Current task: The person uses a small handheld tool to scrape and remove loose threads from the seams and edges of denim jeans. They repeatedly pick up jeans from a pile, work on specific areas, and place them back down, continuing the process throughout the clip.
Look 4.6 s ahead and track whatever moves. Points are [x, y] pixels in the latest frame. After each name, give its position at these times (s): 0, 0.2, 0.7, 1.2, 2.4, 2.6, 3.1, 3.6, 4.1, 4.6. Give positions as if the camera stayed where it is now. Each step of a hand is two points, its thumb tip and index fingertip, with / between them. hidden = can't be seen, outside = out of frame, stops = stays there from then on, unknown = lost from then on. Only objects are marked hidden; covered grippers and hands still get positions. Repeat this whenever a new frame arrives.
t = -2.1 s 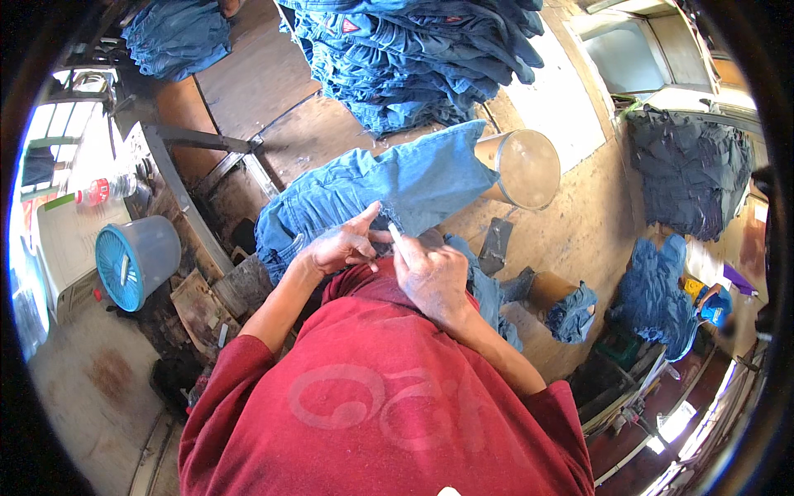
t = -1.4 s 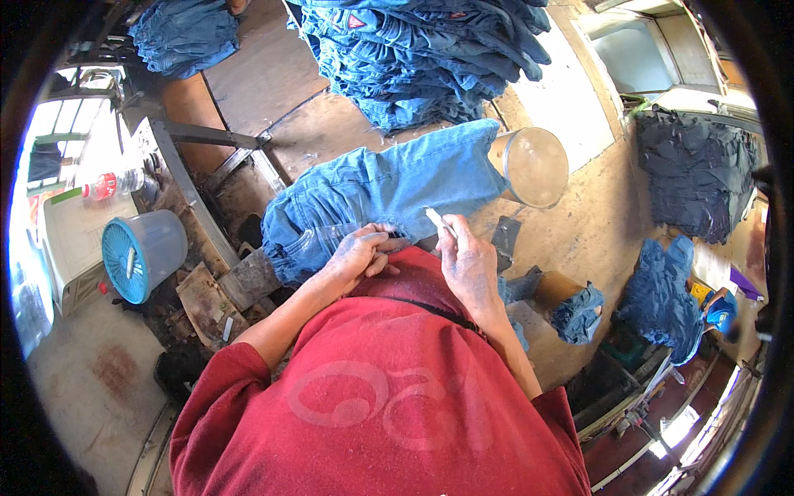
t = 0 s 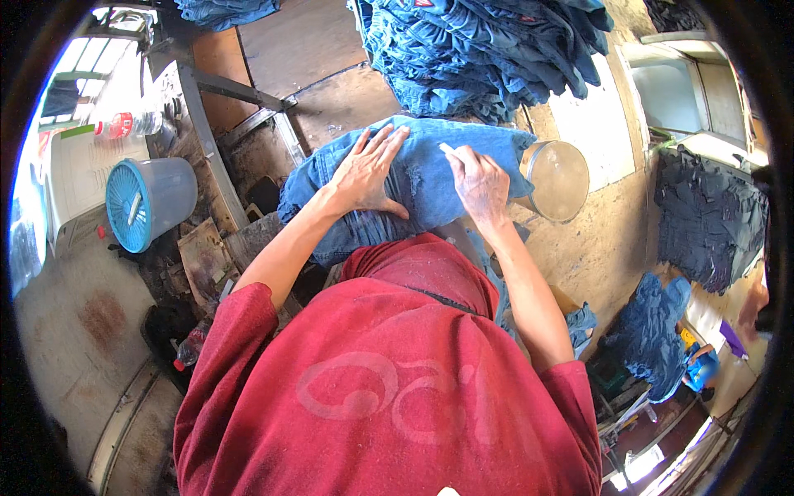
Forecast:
small white scraping tool: [448, 151] [454, 142] [465, 145] [445, 142] [420, 163] [421, 180] [481, 183] [431, 204] [445, 224] [471, 212]
left hand: [404, 218]/[405, 130] [407, 215]/[406, 130] [408, 154]/[403, 145] [413, 140]/[404, 138] [411, 153]/[403, 149] [403, 125]/[392, 133] [416, 203]/[415, 186] [407, 226]/[406, 218] [407, 228]/[402, 223] [402, 210]/[390, 205]
right hand: [446, 159]/[453, 159] [454, 150]/[465, 154] [466, 152]/[466, 153] [444, 151]/[454, 150] [418, 161]/[417, 163] [432, 176]/[423, 177] [480, 184]/[478, 184] [435, 205]/[436, 201] [446, 224]/[448, 219] [452, 217]/[459, 209]

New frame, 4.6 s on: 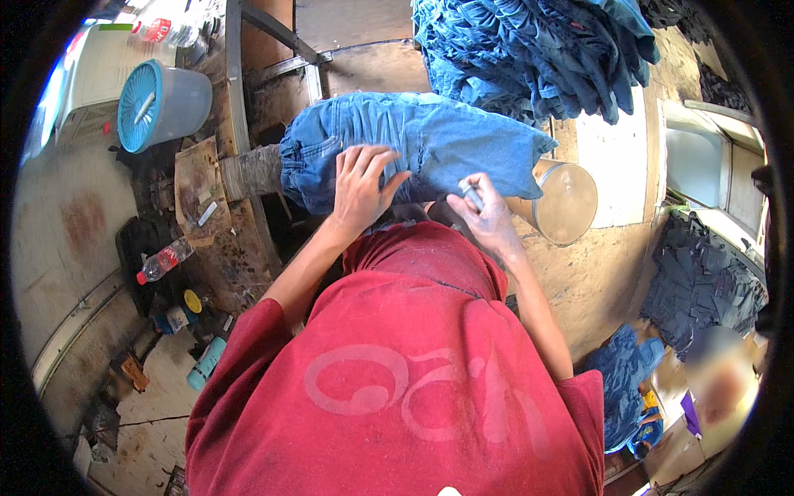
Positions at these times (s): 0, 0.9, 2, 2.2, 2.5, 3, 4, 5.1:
blue denim jeans: [407, 146] [404, 146] [410, 148] [411, 150] [415, 150] [401, 154] [518, 143] [384, 157]
small white scraping tool: [473, 196] [443, 177] [534, 187] [550, 205] [549, 195] [538, 194] [510, 194] [550, 180]
left hand: [404, 174]/[394, 165] [406, 170]/[399, 164] [336, 63]/[329, 73] [329, 135]/[299, 111] [341, 177]/[303, 160] [305, 121]/[304, 111] [455, 111]/[482, 113] [280, 206]/[269, 173]
right hand: [453, 196]/[461, 191] [420, 174]/[421, 175] [525, 177]/[517, 181] [544, 190]/[539, 198] [537, 180]/[537, 199] [530, 166]/[526, 185] [495, 199]/[519, 196] [517, 180]/[542, 177]

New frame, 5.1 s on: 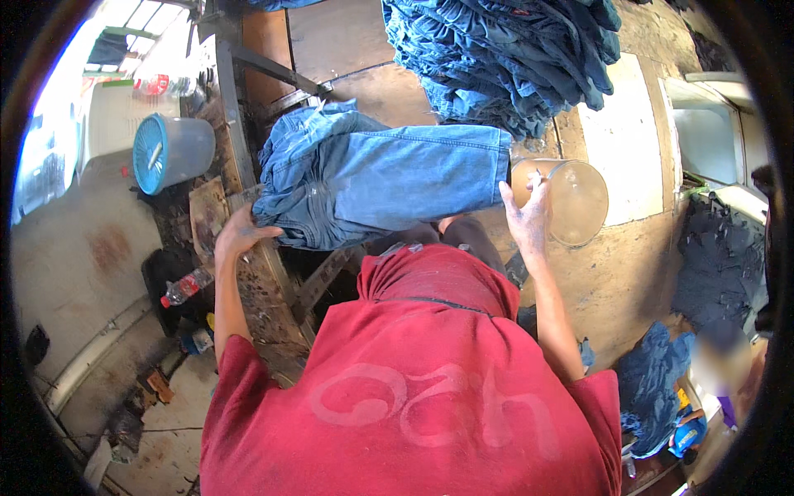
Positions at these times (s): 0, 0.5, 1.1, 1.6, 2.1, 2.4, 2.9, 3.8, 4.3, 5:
blue denim jeans: [375, 180] [392, 174] [398, 170] stops
small white scraping tool: [536, 180] [537, 210] [459, 169] [410, 153] [419, 204] [415, 163] [412, 155] [417, 180] stops
left hand: [281, 234]/[272, 205] [428, 121]/[412, 127] [446, 100]/[438, 99] stops
right hand: [502, 185]/[528, 178] [506, 198]/[525, 206] [455, 176]/[464, 172] [411, 163]/[411, 149] [423, 214]/[419, 203] [415, 176]/[415, 163] [413, 163]/[411, 157] [419, 196]/[418, 178] [418, 182]/[417, 169] [422, 192]/[419, 182]

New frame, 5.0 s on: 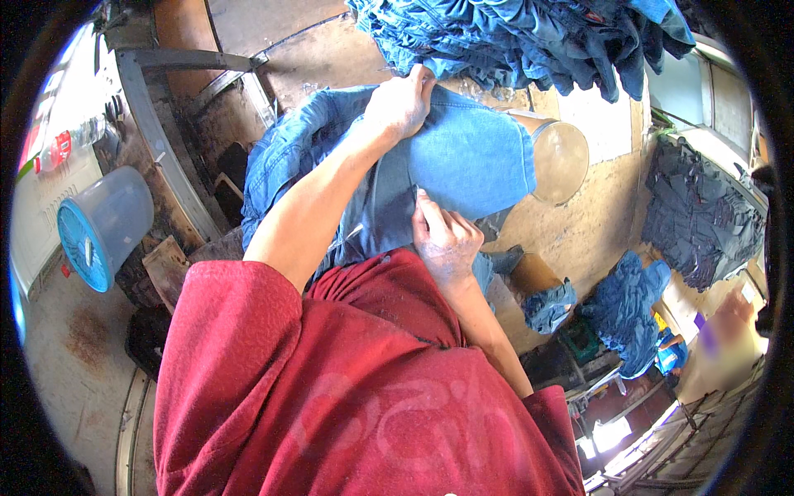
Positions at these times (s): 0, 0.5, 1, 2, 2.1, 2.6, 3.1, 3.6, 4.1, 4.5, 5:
blue denim jeans: [387, 171] [387, 170] [387, 170] [387, 170] [388, 171] [387, 172] [386, 171] [386, 171] [388, 172] [390, 182] [393, 192]
small white scraping tool: [419, 193] [424, 194] [426, 196] [429, 198] [429, 198] [430, 197] [420, 191] [421, 189] [467, 188] [438, 193] [445, 199]
left hand: [431, 83]/[425, 77] [431, 83]/[424, 77] [432, 83]/[424, 76] [431, 83]/[424, 78] [430, 83]/[423, 78] [430, 83]/[423, 77] [431, 83]/[423, 77] [433, 83]/[425, 77] [436, 89]/[423, 85] [389, 208]/[386, 199] [390, 208]/[384, 202]
right hand: [427, 210]/[423, 201] [425, 205]/[424, 196] [431, 206]/[430, 199] [431, 206]/[430, 202] [430, 206]/[429, 201] [433, 205]/[432, 202] [420, 197]/[419, 194] [422, 197]/[421, 190] [461, 200]/[466, 186] [434, 190]/[444, 187] [444, 193]/[454, 205]

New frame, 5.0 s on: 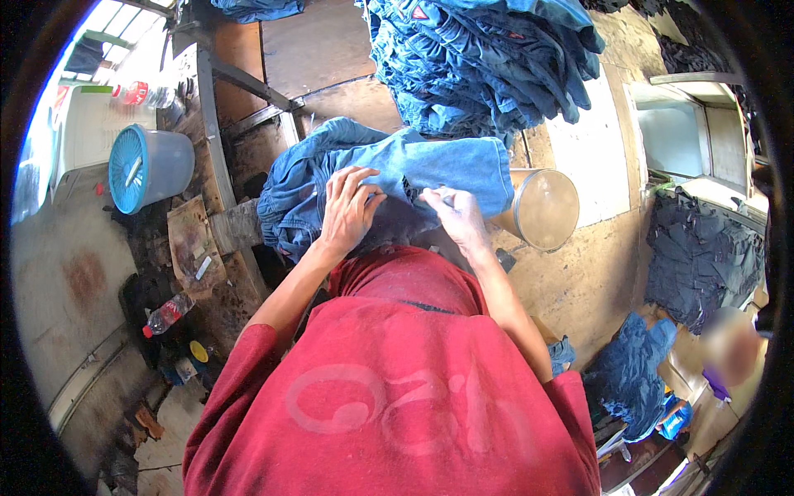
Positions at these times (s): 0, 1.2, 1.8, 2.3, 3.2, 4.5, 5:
small white scraping tool: [427, 196] [443, 193] [445, 213] [446, 207] [443, 209] [445, 201] [447, 204]
left hand: [381, 198]/[376, 190] [400, 210]/[398, 201] [415, 206]/[415, 206] [409, 200]/[412, 208] [397, 195]/[399, 198] [405, 203]/[402, 210] [410, 207]/[402, 217]
right hand: [425, 188]/[435, 204] [421, 188]/[419, 192] [423, 207]/[418, 211] [427, 200]/[421, 206] [424, 205]/[420, 209] [431, 197]/[436, 212] [430, 201]/[433, 213]

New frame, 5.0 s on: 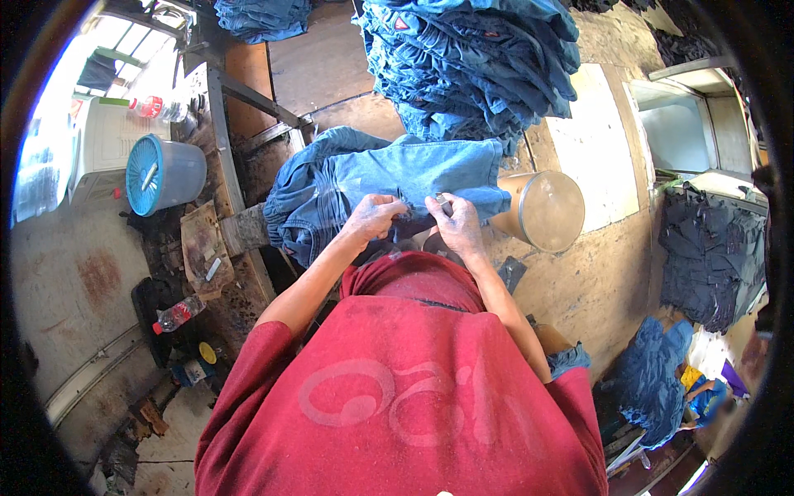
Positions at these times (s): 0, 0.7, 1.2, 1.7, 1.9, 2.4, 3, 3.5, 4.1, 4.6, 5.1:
small white scraping tool: [443, 202] [451, 200] [416, 196] [410, 198] [412, 198] [425, 189] [427, 193] [442, 175] [420, 210] [419, 208] [492, 186]
left hand: [407, 206]/[399, 216] [409, 207]/[410, 206] [382, 219]/[404, 180] [374, 218]/[407, 179] [374, 217]/[407, 180] [374, 218]/[402, 183] [369, 220]/[404, 190] [385, 216]/[404, 196] [396, 202]/[396, 217] [394, 202]/[393, 216] [315, 174]/[315, 167]
right hand: [426, 200]/[430, 212] [433, 196]/[441, 200] [417, 208]/[423, 202] [411, 213]/[415, 207] [414, 214]/[416, 203] [428, 190]/[434, 192] [435, 194]/[436, 196] [444, 180]/[444, 182] [405, 212]/[411, 216] [405, 208]/[408, 214] [489, 190]/[480, 196]

